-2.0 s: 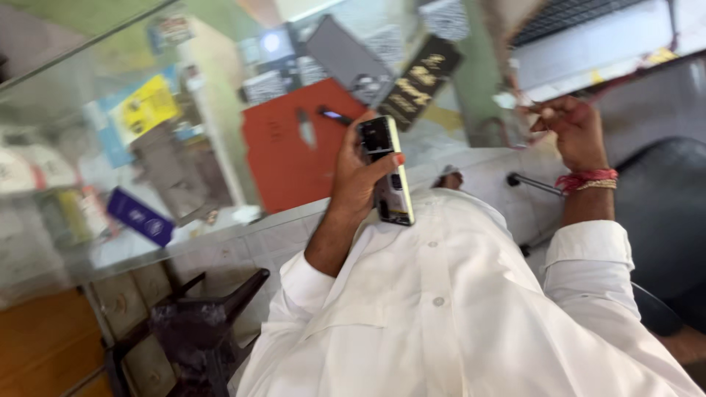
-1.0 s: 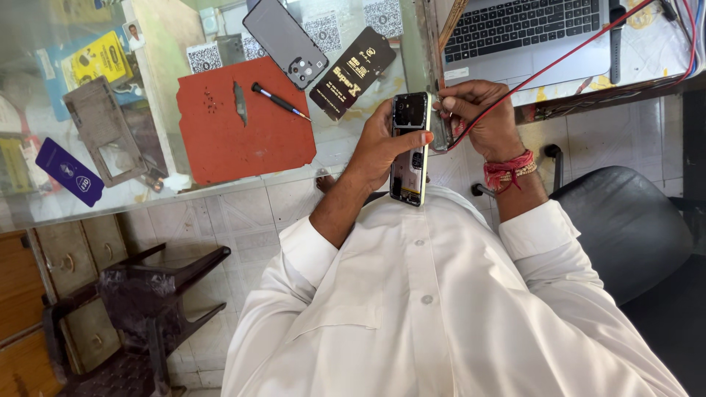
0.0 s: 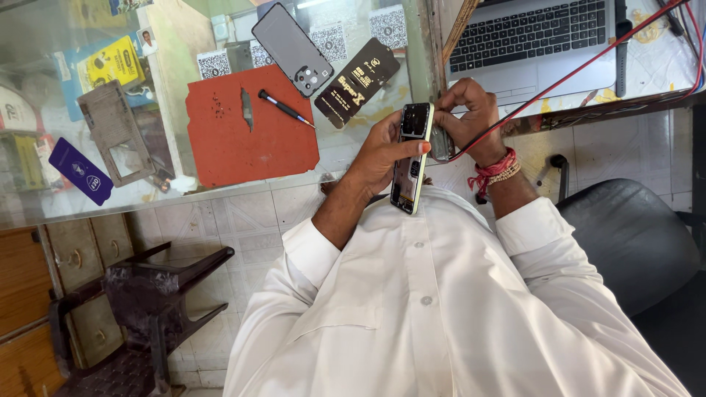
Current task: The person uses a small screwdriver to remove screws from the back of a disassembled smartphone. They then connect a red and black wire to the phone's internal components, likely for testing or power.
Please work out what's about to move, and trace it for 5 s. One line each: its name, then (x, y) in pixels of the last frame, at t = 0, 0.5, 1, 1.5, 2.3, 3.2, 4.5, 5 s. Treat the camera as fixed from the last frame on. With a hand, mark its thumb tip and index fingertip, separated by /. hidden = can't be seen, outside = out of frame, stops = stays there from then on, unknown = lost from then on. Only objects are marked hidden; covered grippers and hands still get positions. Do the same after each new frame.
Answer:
smartphone with exposed internals: (411, 158) (413, 156) (414, 155) (414, 153) (416, 142) stops
thin metal SIM ejector pin: hidden (442, 107) (441, 97) (440, 86) (457, 100) (437, 89) (437, 93) (438, 98)
left hand: (426, 147)/(427, 117) (430, 147)/(427, 117) (431, 145)/(429, 112) (431, 147)/(429, 106) (436, 132)/(430, 104) (431, 120)/(421, 99) (437, 126)/(412, 105) (435, 128)/(415, 105)
right hand: (433, 110)/(452, 99) (439, 111)/(454, 101) (434, 117)/(437, 106) (454, 94)/(455, 89) (474, 95)/(473, 89) (446, 87)/(452, 84) (441, 95)/(450, 95) (445, 96)/(448, 94)

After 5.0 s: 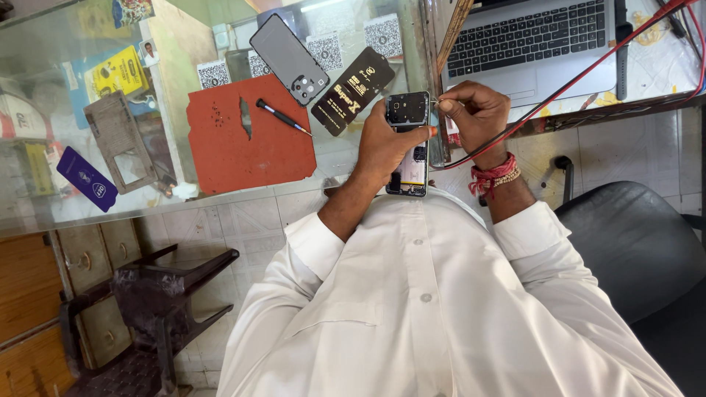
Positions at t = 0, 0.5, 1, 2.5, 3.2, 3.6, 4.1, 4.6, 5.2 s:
smartphone with exposed internals: (408, 143) (408, 145) (369, 139) (255, 135) (262, 153) (257, 154) (261, 160) (246, 162) (235, 161)
thin metal SIM ejector pin: (435, 101) (432, 101) (496, 115) hidden hidden hidden hidden hidden hidden
small SIM card tray: hidden hidden hidden hidden hidden hidden hidden (242, 128) (252, 116)
left hand: (432, 131)/(412, 109) (432, 134)/(405, 108) (390, 128)/(374, 98) (276, 132)/(239, 76) (278, 148)/(251, 101) (272, 146)/(242, 104) (263, 150)/(243, 114) (247, 152)/(223, 117) (234, 150)/(210, 119)
right hand: (441, 99)/(445, 97) (444, 103)/(451, 103) (534, 116)/(535, 115) (280, 109)/(281, 110) (281, 120)/(279, 126) (278, 119)/(281, 121) (260, 130)/(260, 125) (263, 129)/(258, 127) (266, 111)/(269, 110)

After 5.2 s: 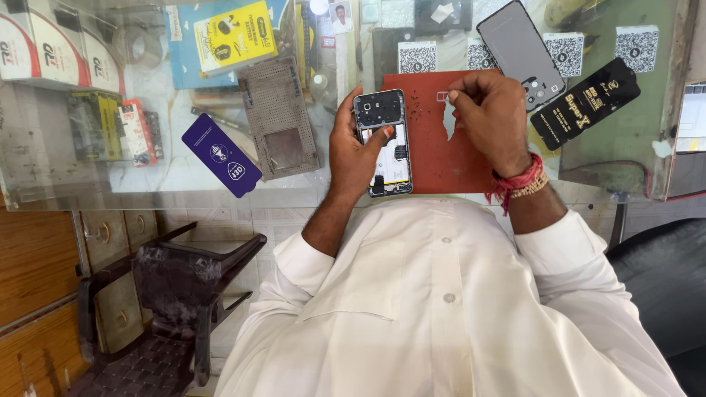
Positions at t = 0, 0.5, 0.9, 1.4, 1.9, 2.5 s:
smartphone with exposed internals: (384, 143) (384, 147) (433, 146) (438, 139) (453, 123) (448, 123)
small black and blue screwdriver: (508, 116) (503, 105) (499, 96) (523, 102) (511, 144) (495, 145)
small SIM card tray: (443, 96) (425, 81) stops
left hand: (388, 131)/(361, 88) (389, 134)/(362, 91) (435, 134)/(425, 86) (443, 128)/(437, 81) (429, 76)/(448, 64) (402, 78)/(463, 75)
right hand: (447, 91)/(447, 90) (461, 77)/(467, 72) (486, 105)/(502, 88) (522, 94)/(532, 97) (477, 146)/(480, 141) (464, 158)/(463, 142)

